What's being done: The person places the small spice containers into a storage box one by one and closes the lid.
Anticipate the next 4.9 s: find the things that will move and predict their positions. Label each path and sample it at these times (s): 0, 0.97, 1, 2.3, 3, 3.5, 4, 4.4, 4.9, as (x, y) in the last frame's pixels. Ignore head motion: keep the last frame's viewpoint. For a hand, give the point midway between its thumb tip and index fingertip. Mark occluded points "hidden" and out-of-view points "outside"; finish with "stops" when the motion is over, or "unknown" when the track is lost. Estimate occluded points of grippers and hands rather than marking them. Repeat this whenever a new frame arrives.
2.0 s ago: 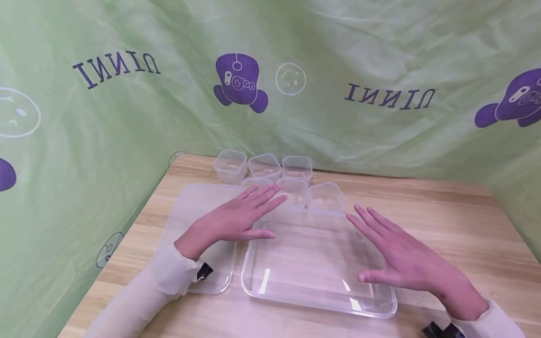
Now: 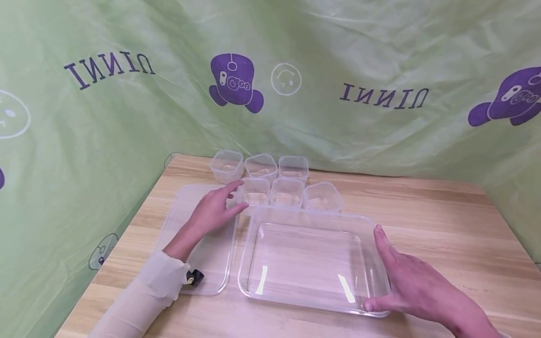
small clear plastic container: (254, 192) (255, 193) (255, 192) (253, 190) (248, 182) (265, 189) (297, 209) (321, 224) (333, 250)
left hand: (245, 194) (244, 205) (244, 205) (242, 204) (236, 196) (251, 203) (280, 225) (299, 239) (310, 253)

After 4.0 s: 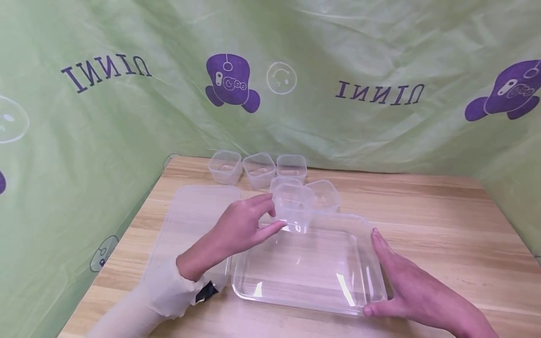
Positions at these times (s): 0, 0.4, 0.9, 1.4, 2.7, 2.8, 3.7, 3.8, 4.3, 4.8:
small clear plastic container: (293, 207) (318, 221) (330, 247) (334, 249) (335, 247) (335, 247) (345, 242) stops
left hand: (277, 223) (297, 237) (308, 251) (311, 248) (312, 254) (313, 254) (324, 246) stops

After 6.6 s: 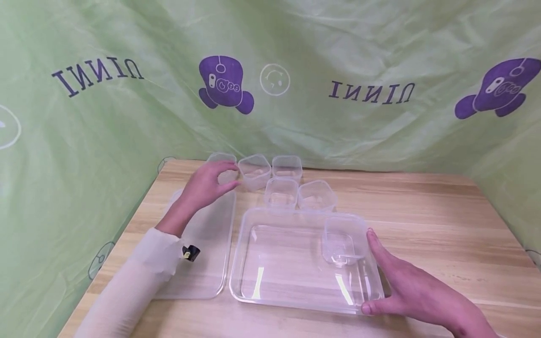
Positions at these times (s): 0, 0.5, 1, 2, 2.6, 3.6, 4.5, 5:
left hand: (237, 176) (224, 167) (221, 169) (217, 175) stops

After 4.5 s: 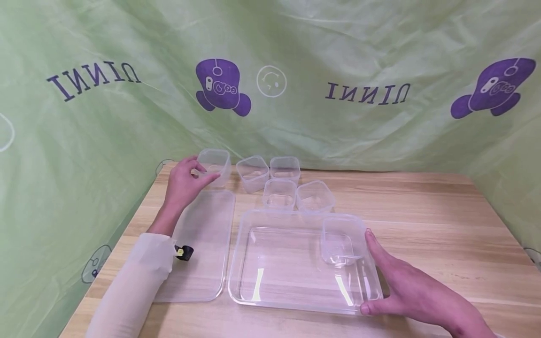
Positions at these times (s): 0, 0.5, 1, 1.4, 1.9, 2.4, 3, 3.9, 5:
small clear plastic container: (214, 166) (219, 165) (231, 165) (245, 168) (263, 181) (285, 212) (307, 254) (330, 275) (330, 283)
left hand: (209, 175) (213, 174) (222, 177) (233, 182) (248, 196) (265, 227) (282, 266) (304, 279) (308, 280)

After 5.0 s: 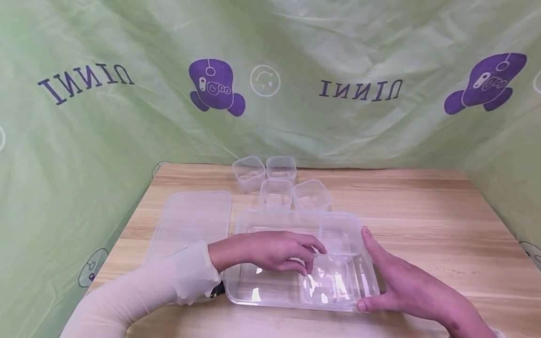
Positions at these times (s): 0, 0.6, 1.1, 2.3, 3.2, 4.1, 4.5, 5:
small clear plastic container: (328, 280) (332, 281) (332, 282) (344, 279) stops
left hand: (306, 277) (308, 275) (307, 276) (323, 274) (330, 270) (293, 216) (273, 198) (256, 182)

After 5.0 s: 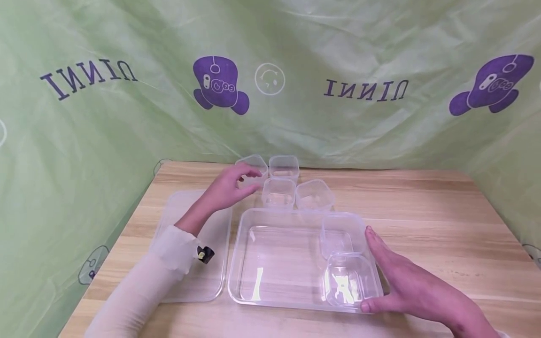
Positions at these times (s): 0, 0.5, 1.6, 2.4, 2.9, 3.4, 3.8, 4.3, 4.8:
left hand: (260, 181) (247, 167) (244, 171) (241, 179) (240, 185) (241, 185) (242, 185) (241, 184) (237, 183)

